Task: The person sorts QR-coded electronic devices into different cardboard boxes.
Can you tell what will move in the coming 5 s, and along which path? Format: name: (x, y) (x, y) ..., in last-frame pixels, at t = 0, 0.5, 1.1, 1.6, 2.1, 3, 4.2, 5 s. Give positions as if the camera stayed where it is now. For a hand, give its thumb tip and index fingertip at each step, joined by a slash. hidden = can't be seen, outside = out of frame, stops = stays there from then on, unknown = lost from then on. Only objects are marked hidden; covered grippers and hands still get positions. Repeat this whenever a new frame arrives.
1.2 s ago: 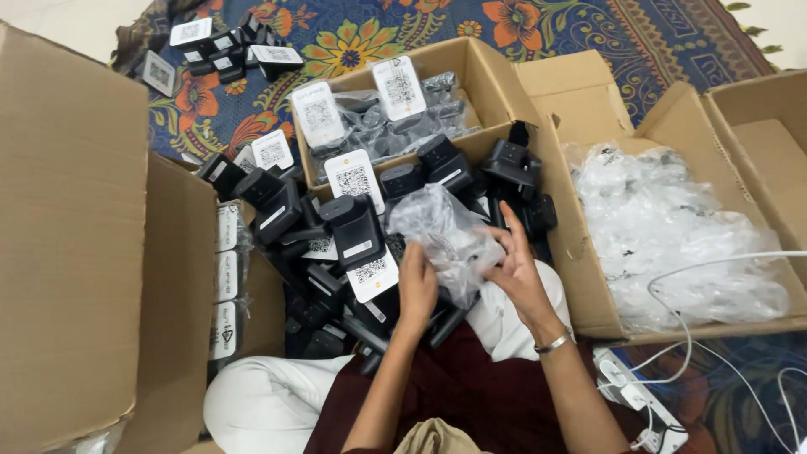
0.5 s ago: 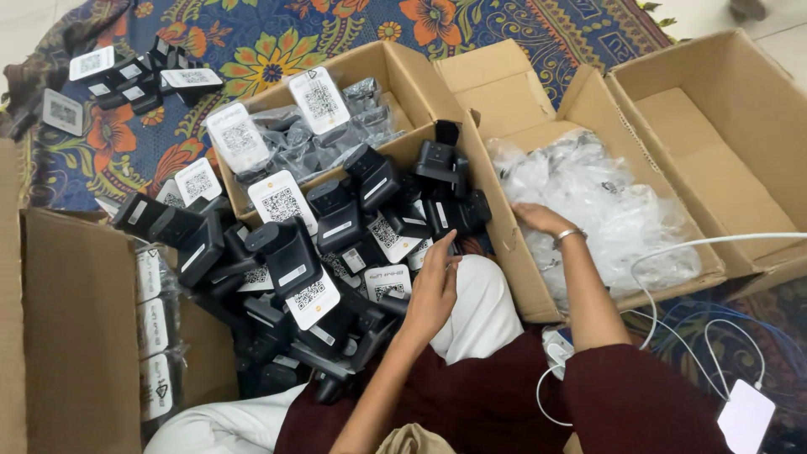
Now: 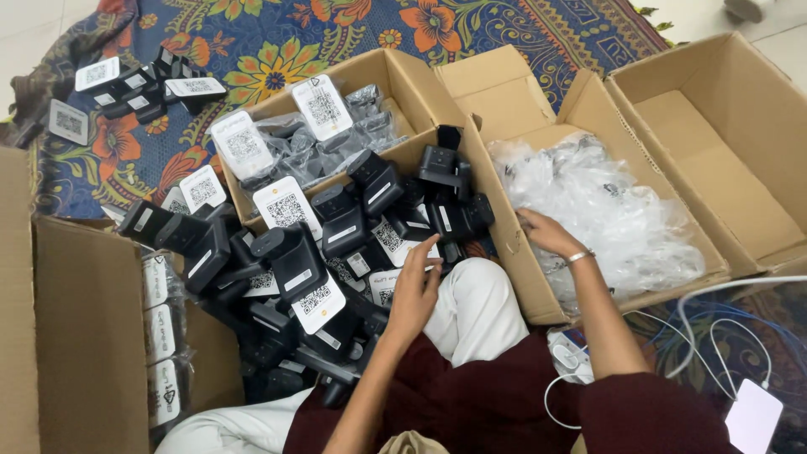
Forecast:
black device with white QR-code face: (322, 110) (322, 110) (322, 110) (322, 108) (321, 235) (344, 287) (326, 286) (331, 277)
clear plastic device wrapper: (322, 107) (322, 107) (322, 107) (322, 106) (321, 233) (344, 274) (311, 280) (315, 273)
left hand: (439, 269)/(437, 236) (401, 230)/(404, 203) (329, 124)/(319, 108) (354, 126)/(299, 106) (292, 268)/(327, 231) (347, 352)/(298, 261) (352, 327)/(331, 275) (341, 309)/(318, 269)
right hand: (523, 230)/(511, 212) (467, 184)/(466, 179) (361, 186)/(350, 161) (361, 188)/(351, 164) (361, 171)/(361, 151) (378, 309)/(364, 284) (388, 295)/(377, 254) (371, 301)/(364, 246)

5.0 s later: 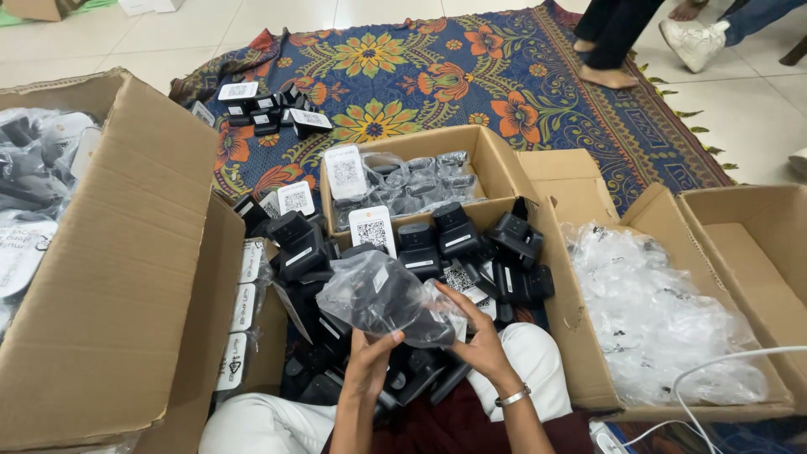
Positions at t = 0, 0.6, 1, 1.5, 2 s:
black device with white QR-code face: (398, 305) (422, 301) (502, 335) (516, 319) (574, 304)
clear plastic device wrapper: (385, 298) (409, 292) (437, 312) (439, 306) (388, 297)
left hand: (401, 337)/(383, 296) (378, 308)/(390, 300) (404, 309)/(400, 309) (397, 315)/(390, 311) (333, 321)/(329, 322)
right hand: (430, 338)/(436, 285) (472, 325)/(474, 295) (543, 307)/(541, 291) (553, 301)/(541, 290) (572, 316)/(562, 304)

